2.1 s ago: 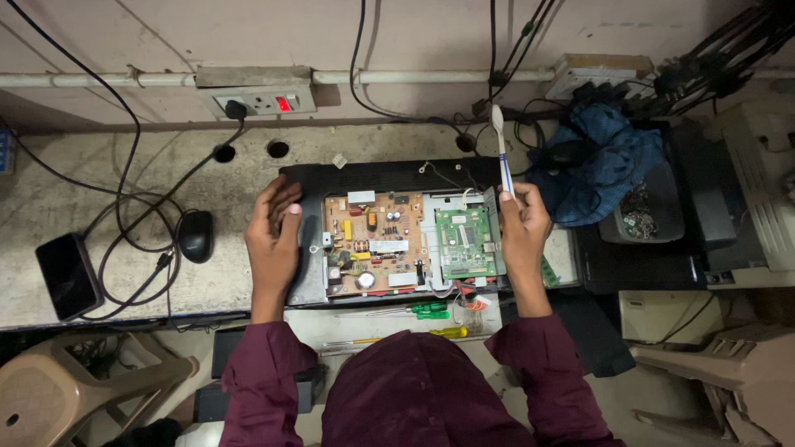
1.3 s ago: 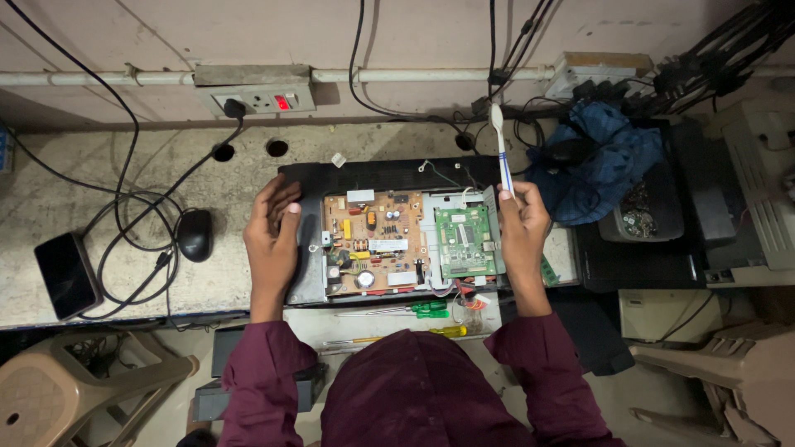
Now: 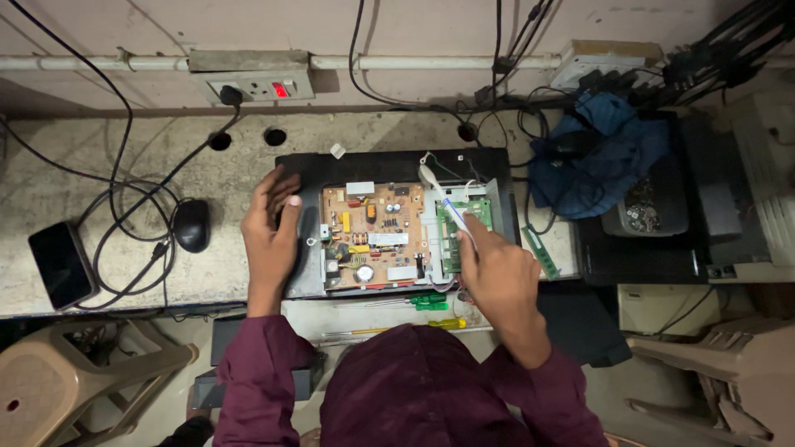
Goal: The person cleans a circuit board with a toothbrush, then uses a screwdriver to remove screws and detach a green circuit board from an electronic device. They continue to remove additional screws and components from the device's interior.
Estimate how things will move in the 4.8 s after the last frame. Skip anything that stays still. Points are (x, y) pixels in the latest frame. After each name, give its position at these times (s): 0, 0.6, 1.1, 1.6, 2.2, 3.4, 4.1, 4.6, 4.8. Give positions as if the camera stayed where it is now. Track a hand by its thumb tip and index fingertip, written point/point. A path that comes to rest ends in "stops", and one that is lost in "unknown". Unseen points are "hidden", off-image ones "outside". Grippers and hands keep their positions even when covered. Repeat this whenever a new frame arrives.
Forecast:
white and blue toothbrush: (451, 210) (524, 162) (521, 167) (522, 168) (433, 209) (407, 216) stops
right hand: (464, 235)/(467, 213) (529, 196)/(518, 188) (529, 197)/(511, 189) (529, 198)/(510, 191) (461, 237)/(462, 223) (427, 239)/(426, 222) (425, 245)/(422, 225) (435, 243)/(433, 229) (421, 242)/(423, 229)

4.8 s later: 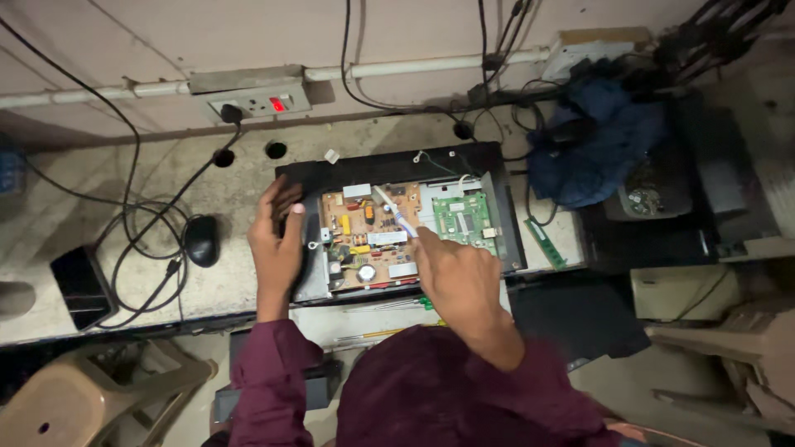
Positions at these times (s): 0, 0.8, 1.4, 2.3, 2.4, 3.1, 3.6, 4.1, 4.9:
white and blue toothbrush: (402, 219) (415, 221) (415, 218) (390, 215) (392, 219) (409, 196) (394, 174) (413, 178) (413, 172)
right hand: (417, 241)/(419, 228) (436, 235)/(431, 224) (439, 241)/(432, 225) (407, 253)/(406, 225) (413, 260)/(407, 229) (435, 211)/(425, 200) (440, 174)/(425, 166) (444, 174)/(430, 170) (449, 167)/(437, 161)

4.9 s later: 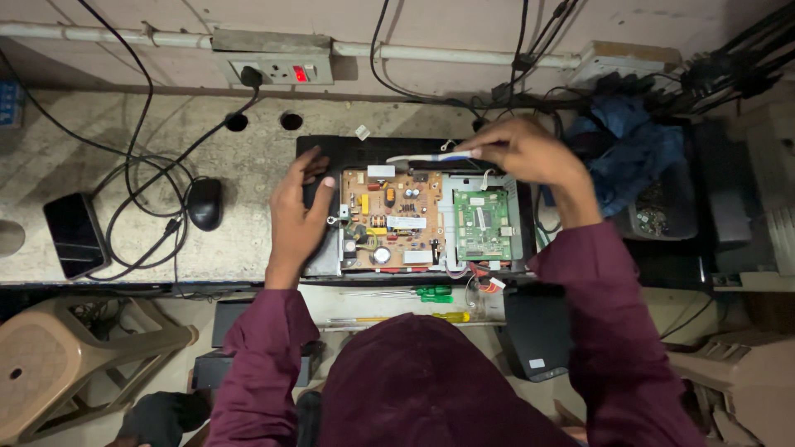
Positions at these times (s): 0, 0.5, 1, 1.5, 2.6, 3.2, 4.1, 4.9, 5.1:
white and blue toothbrush: (437, 156) (436, 158) (448, 148) (418, 165) (400, 174) (416, 177) (334, 300) (353, 302) (353, 302)
left hand: (329, 180)/(317, 150) (330, 180)/(318, 151) (331, 183)/(319, 152) (331, 182)/(317, 151) (331, 183)/(320, 154) (328, 211)/(326, 197) (325, 286)/(326, 290) (326, 311)/(310, 298) (325, 310)/(315, 300)
right hand: (474, 156)/(462, 148) (476, 160)/(462, 152) (491, 153)/(478, 139) (471, 168)/(447, 165) (447, 205)/(430, 180) (474, 213)/(468, 195) (473, 347)/(468, 338) (440, 307)/(430, 281) (438, 305)/(434, 287)

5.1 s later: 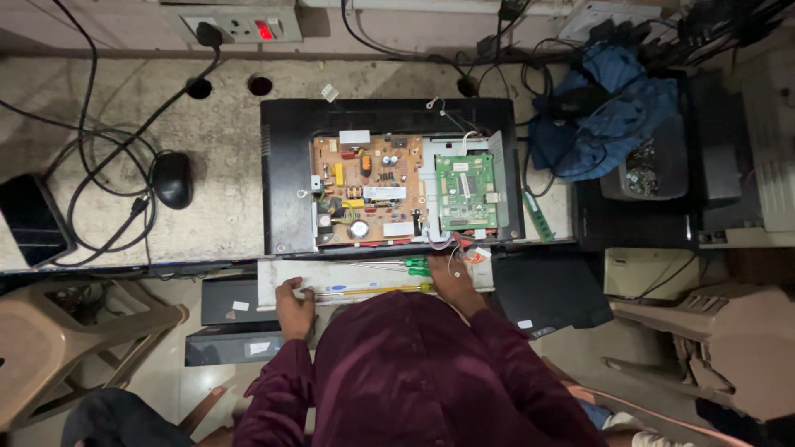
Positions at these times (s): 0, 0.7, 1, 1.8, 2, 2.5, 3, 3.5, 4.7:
large green-handled screwdriver: (400, 263) (549, 301) (596, 215) (518, 205) (515, 202) (491, 202) (472, 205) hidden (484, 204)
left hand: (311, 284)/(299, 275) (397, 271)/(398, 254) (489, 283)/(484, 228) (466, 291)/(474, 254) (468, 292)/(474, 253) (463, 288)/(473, 255) (461, 290)/(473, 254) (463, 289)/(473, 252) (474, 212)/(473, 199)
right hand: (425, 274)/(421, 256) (628, 266)/(607, 266) (657, 202)/(687, 199) (550, 196)/(578, 182) (547, 195)/(577, 181) (510, 218)/(552, 197) (498, 216)/(530, 195) (460, 230)/(480, 250) (520, 190)/(524, 190)

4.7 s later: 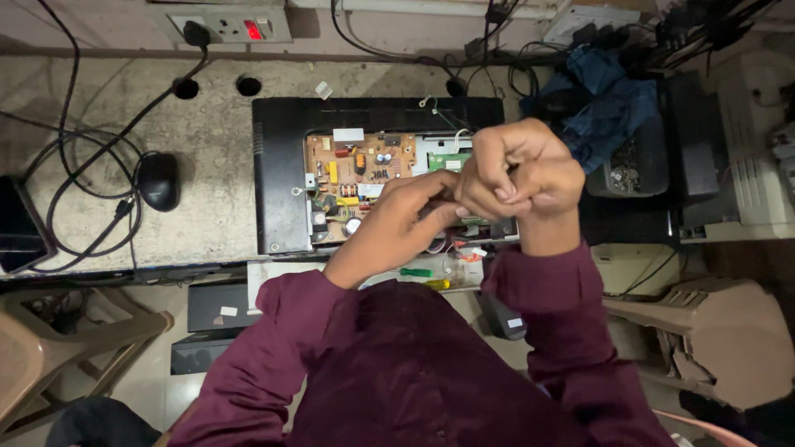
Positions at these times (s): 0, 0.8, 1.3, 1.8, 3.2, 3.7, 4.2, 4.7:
large green-handled screwdriver: (487, 196) (483, 195) (488, 204) (479, 207) (487, 197) (474, 208) (468, 211) (463, 217)
left hand: (465, 212)/(463, 199) (470, 232)/(476, 206) (466, 234)/(475, 209) (469, 235)/(475, 209) (467, 231)/(463, 221) (461, 232)/(466, 210) (455, 233)/(462, 203) (452, 236)/(467, 198)
right hand: (511, 189)/(515, 189) (478, 190)/(463, 178) (492, 211)/(472, 212) (489, 186)/(470, 186) (519, 184)/(488, 197) (442, 213)/(490, 189) (460, 224)/(497, 198) (455, 239)/(481, 195)

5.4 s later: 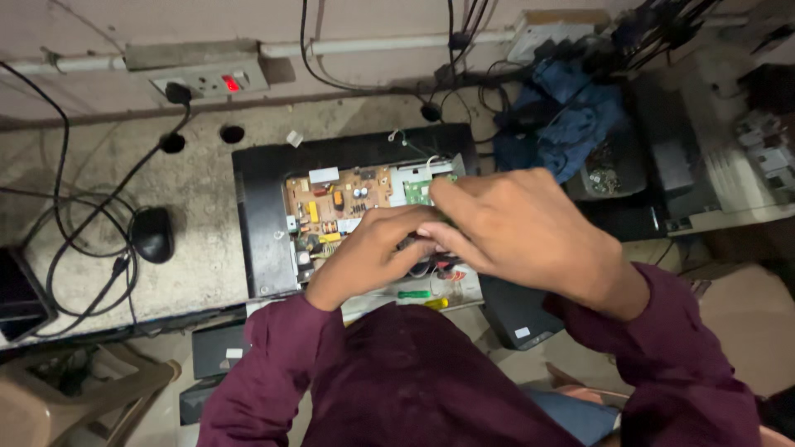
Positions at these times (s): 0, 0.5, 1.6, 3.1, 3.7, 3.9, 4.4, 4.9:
left hand: (431, 247)/(440, 222) (434, 246)/(441, 223) (438, 248)/(442, 221) (400, 248)/(403, 220) (396, 241)/(399, 223) (395, 241)/(398, 225) (406, 247)/(415, 232) (405, 251)/(416, 231)
right hand: (434, 235)/(454, 207) (441, 244)/(463, 207) (440, 244)/(462, 210) (439, 249)/(457, 201) (450, 248)/(468, 202) (452, 249)/(448, 194) (462, 244)/(448, 195) (460, 245)/(456, 201)

